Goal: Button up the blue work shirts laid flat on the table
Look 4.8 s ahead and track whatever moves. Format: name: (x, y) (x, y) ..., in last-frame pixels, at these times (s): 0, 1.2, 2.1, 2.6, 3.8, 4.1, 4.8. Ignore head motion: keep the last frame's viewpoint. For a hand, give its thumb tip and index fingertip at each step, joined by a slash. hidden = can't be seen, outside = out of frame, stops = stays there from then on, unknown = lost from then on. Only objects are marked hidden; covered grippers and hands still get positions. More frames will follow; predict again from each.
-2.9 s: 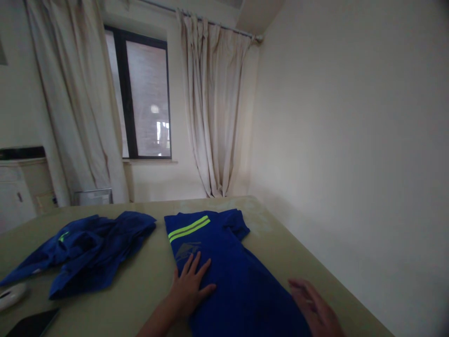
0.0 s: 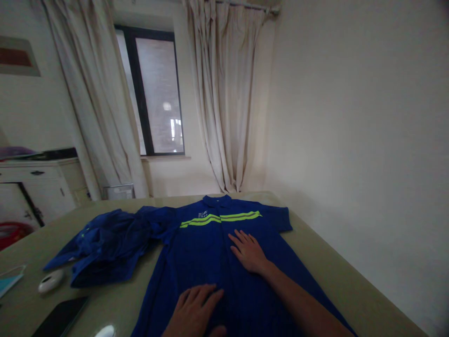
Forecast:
blue work shirt with neon yellow stripes: (224, 256) (220, 242) stops
left hand: (221, 330)/(223, 293) (219, 269)/(224, 265) (216, 286)/(228, 282) (224, 283)/(229, 278) (228, 273)/(231, 279) (230, 282)/(231, 288) (232, 285)/(226, 283)
right hand: (232, 247)/(228, 235) (225, 282)/(237, 289) (232, 284)/(231, 282) (238, 276)/(232, 277) (236, 272)/(234, 274) (235, 274)/(230, 276) (235, 275)/(228, 276)

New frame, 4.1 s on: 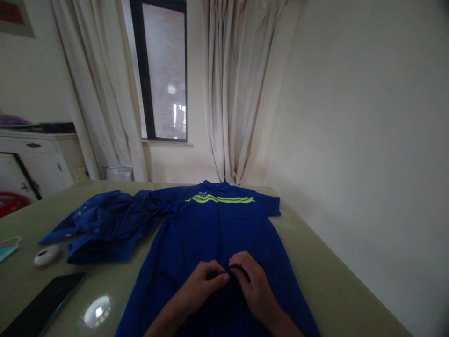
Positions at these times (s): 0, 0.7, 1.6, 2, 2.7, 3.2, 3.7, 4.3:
left hand: (228, 273)/(228, 279) (230, 276)/(224, 273) (225, 262)/(222, 277) (228, 269)/(226, 273) (228, 266)/(229, 267) (225, 268)/(224, 273) (230, 275)/(222, 277) (223, 269)/(218, 272)
right hand: (235, 266)/(229, 268) (234, 267)/(228, 267) (232, 271)/(228, 271) (234, 269)/(231, 269) (234, 272)/(232, 273) (232, 273)/(231, 274) (232, 275)/(232, 275) (244, 254)/(246, 265)

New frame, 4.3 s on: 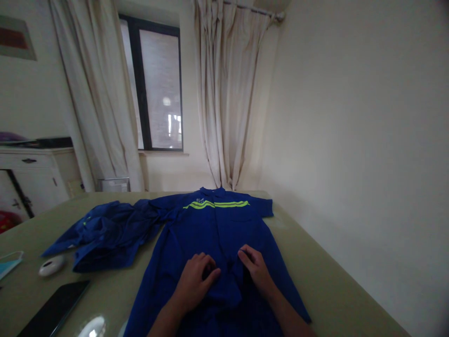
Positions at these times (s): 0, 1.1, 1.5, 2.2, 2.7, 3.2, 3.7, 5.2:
left hand: (221, 266)/(216, 271) (215, 252)/(219, 245) (222, 256)/(224, 260) (220, 247)/(221, 251) (220, 249)/(222, 253) (218, 249)/(222, 254) (218, 256)/(225, 251) (221, 236)/(222, 236)
right hand: (238, 250)/(241, 261) (228, 255)/(226, 253) (232, 251)/(226, 251) (227, 256)/(224, 250) (224, 254)/(219, 255) (223, 254)/(220, 257) (228, 253)/(219, 245) (224, 243)/(222, 247)

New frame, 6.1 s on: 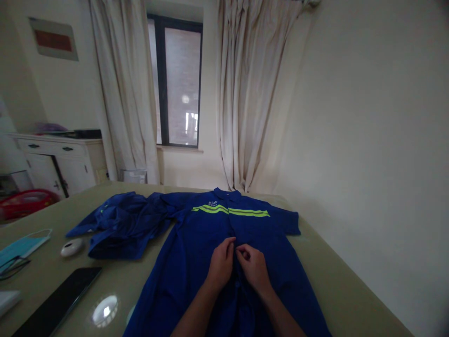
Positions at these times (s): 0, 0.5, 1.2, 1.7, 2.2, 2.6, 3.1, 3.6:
blue work shirt with neon yellow stripes: (232, 248) (233, 248) (236, 248) (237, 250) (234, 260) (235, 267) stops
left hand: (232, 246)/(237, 239) (232, 249)/(240, 239) (233, 253)/(244, 238) (234, 255)/(241, 245) (231, 267)/(236, 269) (229, 264)/(231, 264) (230, 248)/(231, 249) (228, 240)/(231, 245)
right hand: (238, 249)/(235, 254) (237, 248)/(235, 252) (238, 248)/(235, 252) (242, 248)/(234, 243) (239, 250)/(240, 249) (241, 250)/(237, 245) (238, 247)/(234, 245) (234, 246)/(230, 249)

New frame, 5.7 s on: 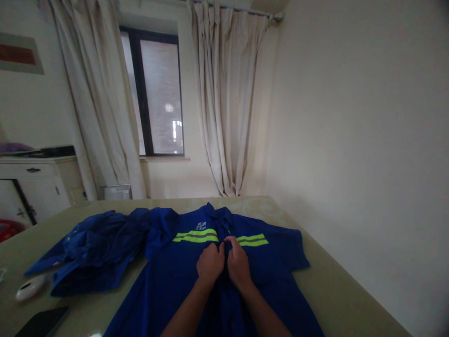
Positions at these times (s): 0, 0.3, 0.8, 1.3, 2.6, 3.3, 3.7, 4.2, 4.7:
blue work shirt with neon yellow stripes: (224, 298) (222, 294) (219, 297) (220, 296) (221, 294) (222, 294) (220, 297) (219, 306) (220, 307)
left hand: (222, 243)/(219, 254) (219, 242)/(220, 250) (216, 240)/(219, 250) (217, 241)/(219, 244) (216, 243)/(219, 249) stops
right hand: (233, 250)/(224, 241) (227, 247)/(223, 245) (222, 251)/(218, 248) (222, 250)/(219, 247) (221, 249)/(216, 251) (223, 248)/(219, 250) (223, 247)/(220, 249) (220, 251)/(218, 254) (218, 252)/(217, 250)

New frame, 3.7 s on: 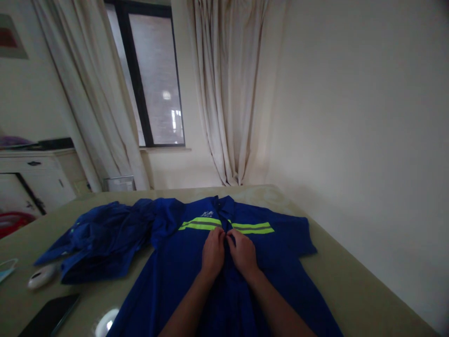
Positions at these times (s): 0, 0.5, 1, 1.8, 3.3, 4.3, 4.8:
blue work shirt with neon yellow stripes: (227, 283) (227, 291) (227, 292) (227, 290) (230, 285) (229, 281) (230, 279)
left hand: (222, 233)/(225, 237) (222, 233)/(225, 237) (220, 232)/(223, 236) (220, 232)/(224, 237) (223, 216)/(224, 216) (221, 217)/(227, 217) (219, 214)/(220, 211)
right hand: (229, 235)/(226, 237) (225, 239)/(223, 242) (223, 240)/(222, 239) (224, 237)/(223, 240) (226, 217)/(224, 216) (229, 216)/(228, 213) (249, 206)/(249, 202)

